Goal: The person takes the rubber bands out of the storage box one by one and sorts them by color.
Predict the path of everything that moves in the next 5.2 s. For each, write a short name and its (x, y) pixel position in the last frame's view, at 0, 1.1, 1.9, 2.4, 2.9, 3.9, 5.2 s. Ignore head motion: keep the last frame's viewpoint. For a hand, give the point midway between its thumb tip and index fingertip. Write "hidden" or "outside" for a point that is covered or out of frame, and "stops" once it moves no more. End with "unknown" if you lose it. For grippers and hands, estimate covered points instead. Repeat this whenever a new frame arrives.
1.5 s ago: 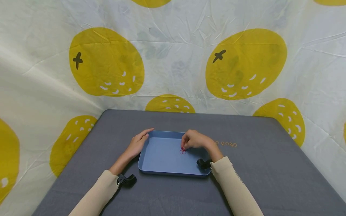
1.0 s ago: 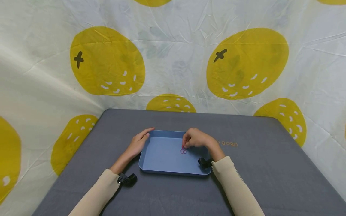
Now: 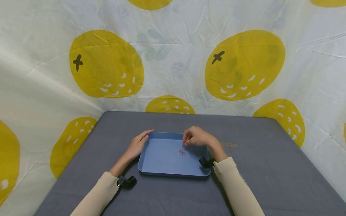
red rubber band: (184, 145) (185, 140) (198, 137) (208, 138) (218, 143) (218, 149) (218, 149)
right hand: (188, 145) (190, 140) (203, 138) (213, 139) (224, 144) (224, 150) (223, 150)

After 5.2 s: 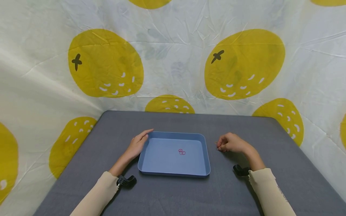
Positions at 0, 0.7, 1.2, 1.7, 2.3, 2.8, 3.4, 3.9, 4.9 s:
right hand: (223, 149) (225, 148) (225, 145) (221, 142) (211, 137) (200, 136) (186, 139) (185, 148) (186, 148)

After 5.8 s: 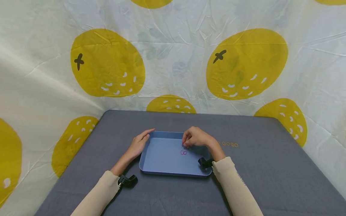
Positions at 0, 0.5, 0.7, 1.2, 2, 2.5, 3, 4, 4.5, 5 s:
red rubber band: (183, 146) (183, 144) (184, 142) (184, 139) (193, 139) (207, 139) (219, 142) (225, 148) stops
right hand: (187, 145) (187, 143) (187, 143) (188, 141) (199, 140) (212, 140) (225, 143) (230, 148) stops

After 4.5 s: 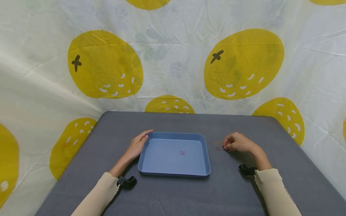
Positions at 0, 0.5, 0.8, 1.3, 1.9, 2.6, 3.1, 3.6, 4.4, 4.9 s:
right hand: (228, 149) (229, 149) (228, 149) (229, 147) (227, 145) (215, 140) (197, 137) (185, 142) (184, 151) (184, 151)

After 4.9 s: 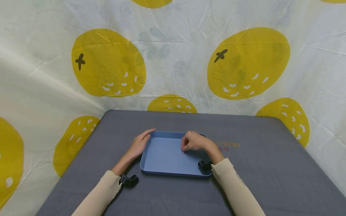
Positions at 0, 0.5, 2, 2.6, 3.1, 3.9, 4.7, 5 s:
red rubber band: (183, 151) (183, 149) (183, 140) (198, 139) (215, 139) (231, 145) (232, 148) (232, 148)
right hand: (187, 151) (186, 149) (188, 141) (202, 139) (220, 140) (236, 145) (237, 149) (237, 149)

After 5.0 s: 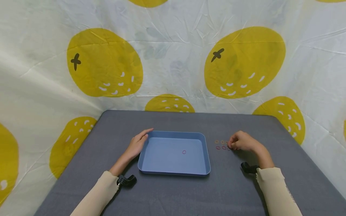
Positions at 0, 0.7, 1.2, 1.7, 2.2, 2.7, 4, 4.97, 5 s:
right hand: (234, 148) (234, 146) (233, 143) (229, 141) (224, 139) (210, 138) (185, 146) (189, 152) (189, 152)

